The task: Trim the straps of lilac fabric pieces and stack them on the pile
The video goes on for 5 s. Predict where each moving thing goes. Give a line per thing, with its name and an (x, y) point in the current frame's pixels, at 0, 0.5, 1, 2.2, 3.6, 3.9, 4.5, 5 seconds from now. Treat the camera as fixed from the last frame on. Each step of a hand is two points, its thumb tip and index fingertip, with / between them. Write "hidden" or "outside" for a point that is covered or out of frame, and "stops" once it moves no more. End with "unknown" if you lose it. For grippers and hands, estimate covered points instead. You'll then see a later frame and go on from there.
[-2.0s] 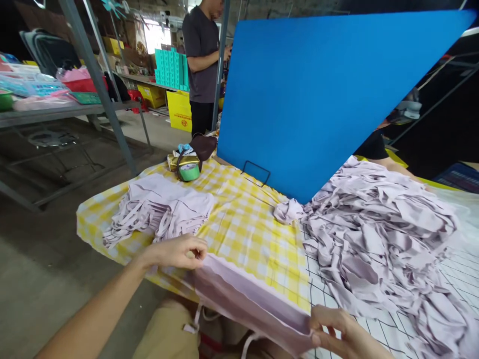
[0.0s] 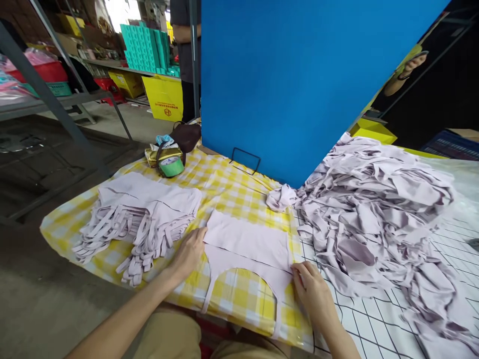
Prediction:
lilac fabric piece with straps: (247, 249) (247, 249) (237, 247) (243, 243) (241, 242) (241, 245) stops
left hand: (198, 242)/(208, 232) (198, 242)/(209, 233) (200, 246)/(208, 247) (217, 226)/(220, 210) (271, 299)/(275, 275) (270, 297)/(275, 275) outside (284, 350)/(290, 347)
right hand: (294, 270)/(289, 270) (295, 272)/(291, 277) (257, 242)/(254, 230) (272, 239)/(274, 226) outside outside outside (286, 350)/outside

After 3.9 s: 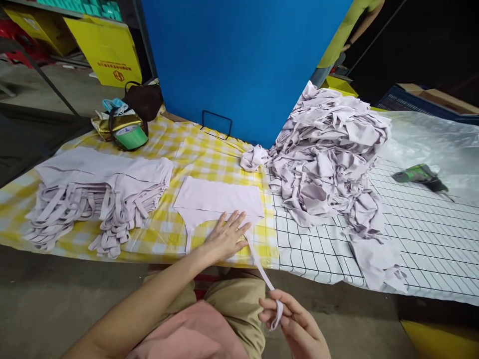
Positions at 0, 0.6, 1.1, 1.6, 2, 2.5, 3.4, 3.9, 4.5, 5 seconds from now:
left hand: (247, 240)/(251, 224) (268, 285)/(273, 277) (257, 271)/(262, 269) (250, 261)/(248, 267) (245, 257)/(243, 261) (241, 229)/(235, 235) (236, 211)/(236, 213) (238, 208)/(239, 210) (237, 208)/(238, 211) (235, 212)/(238, 213)
right hand: (283, 313)/(269, 296) (262, 277)/(260, 297) (257, 270)/(260, 291) (256, 270)/(259, 291) (248, 263)/(251, 247) (244, 235)/(237, 234) (246, 208)/(243, 216) (246, 209)/(245, 217) (244, 207)/(242, 213) (241, 215)/(249, 227)

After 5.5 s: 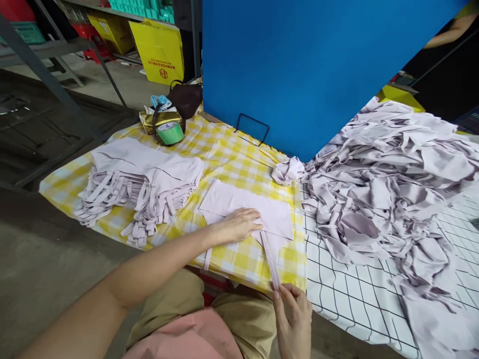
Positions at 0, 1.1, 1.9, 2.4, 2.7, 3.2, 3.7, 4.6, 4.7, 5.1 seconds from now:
lilac fabric piece with straps: (245, 210) (222, 216) (208, 210) (224, 208) (232, 208) (244, 207) (245, 206) (242, 206) (240, 204) (238, 209)
left hand: (252, 231)/(262, 230) (212, 225)/(225, 214) (217, 228)/(218, 236) (217, 229)/(214, 236) (221, 227)/(211, 232) (225, 215)/(227, 217) (228, 211)/(230, 213) (226, 211)/(226, 214) (224, 211)/(226, 215) (224, 212)/(232, 206)

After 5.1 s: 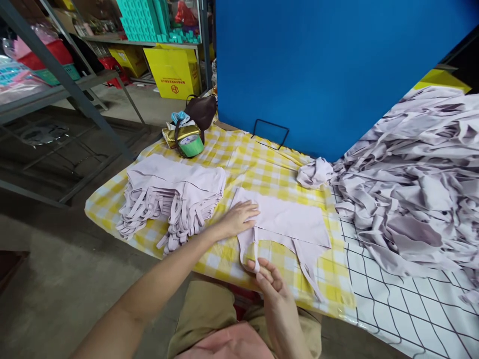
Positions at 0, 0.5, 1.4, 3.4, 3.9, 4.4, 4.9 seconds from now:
lilac fabric piece with straps: (280, 221) (280, 223) (276, 224) (185, 179) (177, 177) stops
lilac fabric piece with straps: hidden hidden hidden hidden (413, 248) (326, 281) (270, 241)
left hand: (253, 221)/(260, 214) (256, 227)/(264, 213) (241, 194)/(234, 190) (156, 149)/(145, 135) (239, 213)/(252, 200) (313, 265)/(321, 272) (264, 226)/(261, 205)
right hand: (258, 269)/(259, 261) (243, 288)/(245, 272) (323, 218)/(325, 220) (227, 180)/(231, 170) (426, 252)/(411, 251) (360, 286)/(348, 290) (331, 225)/(323, 226)

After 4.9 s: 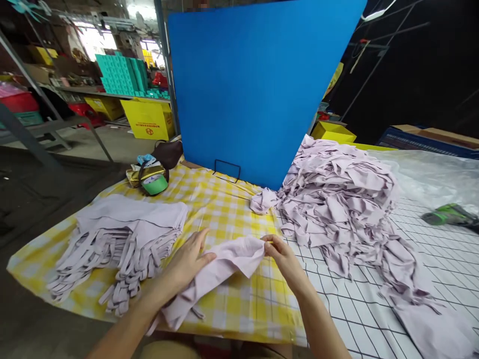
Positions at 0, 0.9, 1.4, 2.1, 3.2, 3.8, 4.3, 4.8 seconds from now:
lilac fabric piece with straps: (219, 269) (225, 280) (236, 285) (214, 277) (211, 271) (235, 301) (189, 297) (199, 287)
left hand: (212, 254)/(212, 235) (190, 231)/(190, 249) (203, 292)/(208, 286) (168, 290)/(178, 286) (193, 241)/(183, 244) (185, 277)/(169, 276) (205, 267)/(192, 275) (190, 261)/(182, 272)
right hand: (265, 244)/(262, 246) (256, 258)/(262, 271) (257, 256)/(259, 269) (259, 312)/(256, 301) (242, 262)/(249, 268) (296, 277)/(300, 285) (257, 259)/(261, 259) (256, 279)/(257, 289)

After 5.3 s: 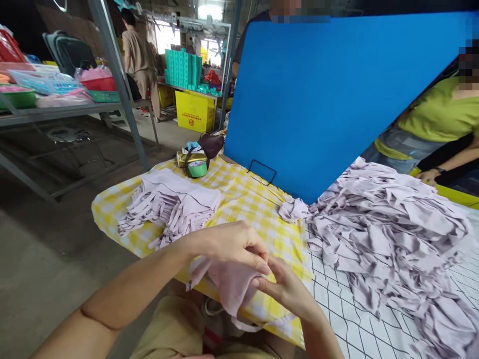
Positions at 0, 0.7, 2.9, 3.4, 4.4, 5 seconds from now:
lilac fabric piece with straps: (231, 282) (243, 272) (248, 269) (253, 246) (251, 245) (257, 244)
left hand: (269, 270)/(259, 277) (237, 253)/(225, 256) unknown
right hand: (250, 281)/(241, 262) (271, 250)/(271, 234) (290, 261)/(291, 256) (291, 239)/(294, 236) (290, 245)/(290, 248) (289, 246)/(293, 236)

